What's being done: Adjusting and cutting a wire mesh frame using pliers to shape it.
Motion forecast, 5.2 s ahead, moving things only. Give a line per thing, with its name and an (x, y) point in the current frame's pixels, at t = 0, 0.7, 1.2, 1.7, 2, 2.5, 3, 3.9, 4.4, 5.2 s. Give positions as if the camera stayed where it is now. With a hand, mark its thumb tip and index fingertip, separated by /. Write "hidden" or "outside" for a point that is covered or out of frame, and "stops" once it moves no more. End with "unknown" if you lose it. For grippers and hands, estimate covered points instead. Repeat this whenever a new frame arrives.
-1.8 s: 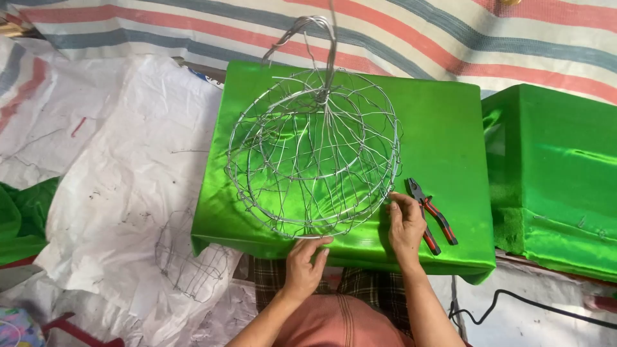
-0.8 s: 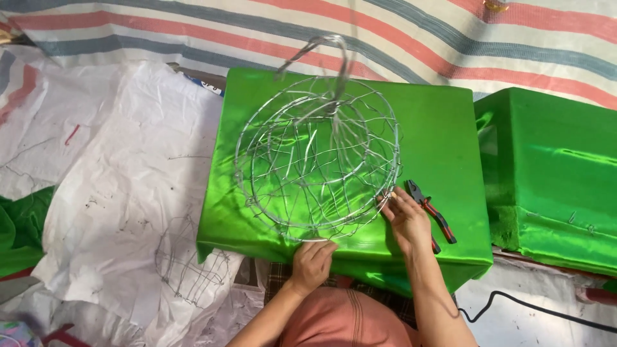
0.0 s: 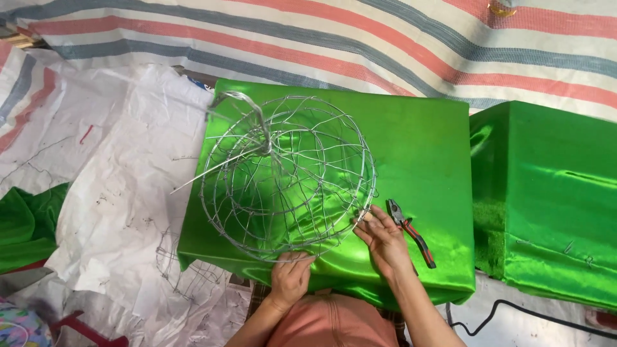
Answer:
silver wire mesh frame: (287, 176) (284, 177) (274, 176) (282, 170) (276, 175) (269, 175) (269, 172) (279, 160) (280, 158) (289, 174)
left hand: (306, 262)/(313, 255) (327, 290)/(330, 270) (330, 284)/(327, 251) (328, 280)/(330, 255) (310, 280)/(313, 278) (298, 265)/(305, 250) (295, 247)/(305, 250) (295, 246)/(303, 249) (299, 245)/(307, 246) (307, 252)/(313, 253)
right hand: (371, 223)/(371, 207) (364, 233)/(365, 221) (355, 237)/(357, 230) (351, 227)/(348, 207) (348, 233)/(341, 221) (348, 235)/(345, 221) (329, 255)/(323, 244) (330, 245)/(330, 239) (333, 239)/(328, 237) (333, 253)/(329, 267)

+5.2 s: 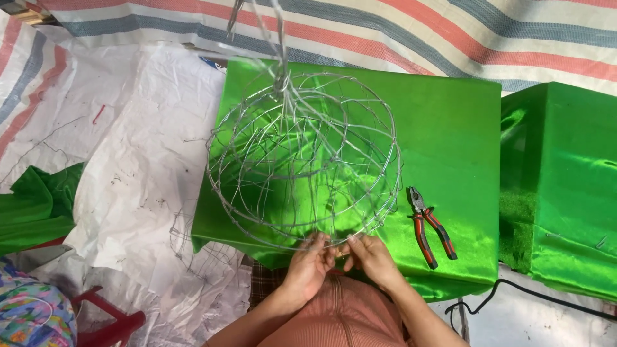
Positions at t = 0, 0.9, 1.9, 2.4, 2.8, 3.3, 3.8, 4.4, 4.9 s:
silver wire mesh frame: (304, 157) (312, 158) (319, 162) (318, 158) (309, 157) (307, 156) (294, 158) (286, 162) (283, 162)
red and black pliers: (424, 219) (424, 219) (424, 219) (424, 219) (424, 219) (424, 219) (424, 219) (427, 235) (366, 272)
left hand: (322, 237)/(328, 239) (331, 240)/(334, 239) (337, 239)/(339, 237) (343, 254)/(336, 228) (334, 245)/(334, 227) (338, 246)/(334, 230) (308, 246)/(308, 227) (307, 266)/(305, 251) (302, 252)/(310, 253)
right hand: (349, 240)/(343, 253) (377, 235)/(357, 247) (364, 236)/(356, 259) (357, 234)/(348, 229) (358, 240)/(352, 249) (343, 253)/(342, 255) (413, 241)/(430, 234) (438, 249)/(431, 249) (372, 297)/(357, 292)

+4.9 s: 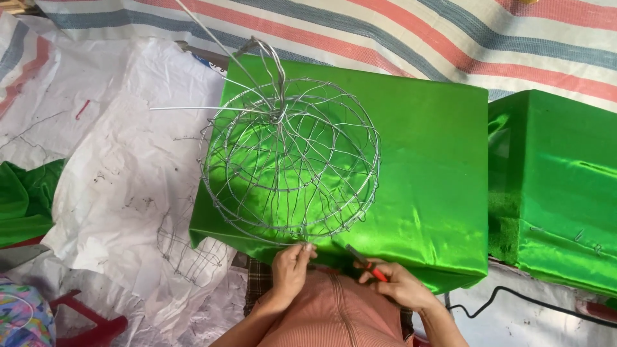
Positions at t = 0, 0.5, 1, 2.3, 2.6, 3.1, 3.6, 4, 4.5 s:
red and black pliers: (370, 267) (361, 258) (350, 251) (351, 252) (350, 251) (362, 258) (387, 258) (422, 227) (423, 227)
left hand: (307, 248)/(315, 249) (309, 252)/(316, 255) (307, 252)/(317, 256) (322, 255)/(329, 268) (319, 249)/(325, 259) (314, 247)/(312, 263) (331, 245)/(323, 223) (334, 243)/(335, 250) (323, 245)/(326, 227)
right hand: (376, 291)/(362, 286) (369, 280)/(357, 277) (358, 275)/(351, 272) (351, 268)/(366, 272) (349, 272)/(365, 275) (363, 284)/(361, 284) (386, 281)/(381, 280) (412, 247)/(428, 237) (351, 254)/(350, 244)

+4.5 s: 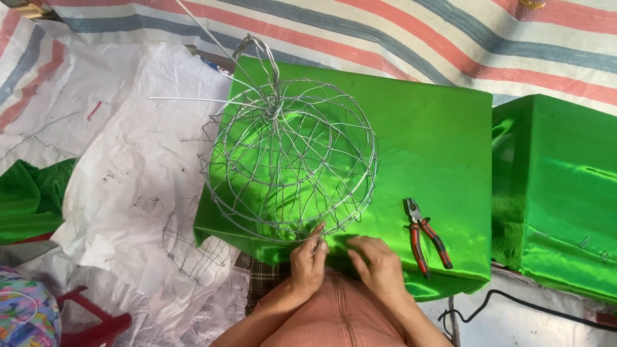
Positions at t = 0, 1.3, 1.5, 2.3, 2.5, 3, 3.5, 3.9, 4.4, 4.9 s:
left hand: (322, 243)/(324, 226) (324, 239)/(316, 219) (329, 245)/(322, 222) (324, 241)/(323, 223) (321, 244)/(323, 229) (305, 241)/(324, 255) (324, 248)/(329, 249) (317, 249)/(318, 247) (316, 244)/(316, 244) (316, 244)/(323, 237)
right hand: (349, 253)/(348, 243) (344, 241)/(342, 211) (342, 235)/(336, 206) (339, 231)/(331, 213) (335, 239)/(328, 213) (337, 235)/(330, 222) (337, 235)/(334, 224) stops

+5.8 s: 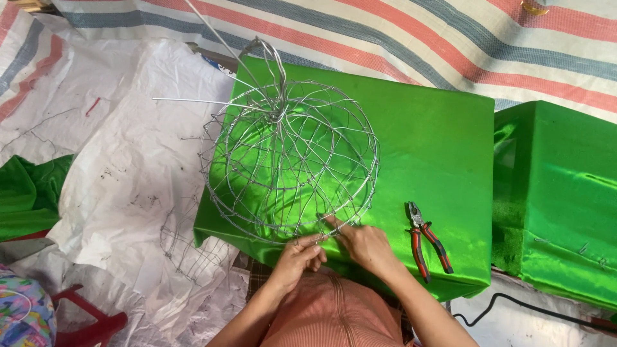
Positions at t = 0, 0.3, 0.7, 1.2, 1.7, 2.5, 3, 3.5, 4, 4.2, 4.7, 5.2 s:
silver wire mesh frame: (292, 160) (290, 160) (289, 159) (294, 159) (301, 145) (298, 146) (299, 150) (301, 149) (300, 154) (297, 158) (302, 154) (309, 157)
left hand: (320, 250)/(326, 236) (313, 247)/(315, 240) (316, 253)/(315, 234) (313, 250)/(315, 240) (323, 245)/(325, 240) (325, 247)/(326, 237) (331, 250)/(331, 242) (331, 248)/(332, 234) (324, 248)/(331, 241) (314, 247)/(319, 234) (320, 237)/(314, 234) (332, 236)/(324, 233)
right hand: (337, 235)/(331, 214) (334, 235)/(338, 242) (338, 237)/(336, 237) (363, 237)/(358, 233) (341, 240)/(333, 230) (342, 212)/(331, 225) (344, 212)/(340, 227) (345, 233)/(328, 227) (337, 241)/(330, 238) (338, 241)/(331, 240) (350, 249)/(338, 243) (347, 242)/(340, 246)

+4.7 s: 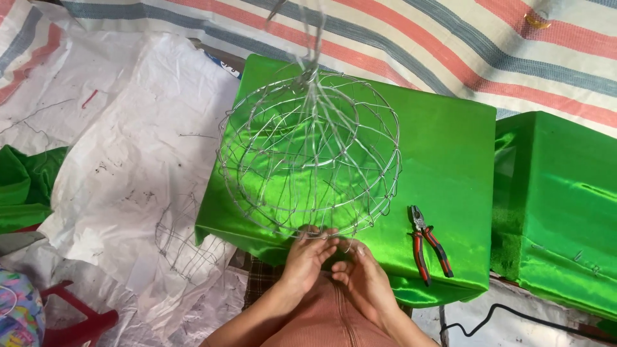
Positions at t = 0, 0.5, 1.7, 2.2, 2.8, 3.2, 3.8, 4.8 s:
left hand: (325, 236)/(319, 233) (338, 236)/(329, 232) (344, 238)/(330, 216) (347, 237)/(332, 213) (353, 239)/(350, 231) (347, 239)/(344, 229) stops
right hand: (357, 249)/(344, 242) (354, 241)/(348, 246) (342, 252)/(350, 229) (339, 253)/(348, 228) (340, 255)/(349, 231) (371, 233)/(365, 222) (371, 191)/(370, 196) (368, 188)/(372, 192)

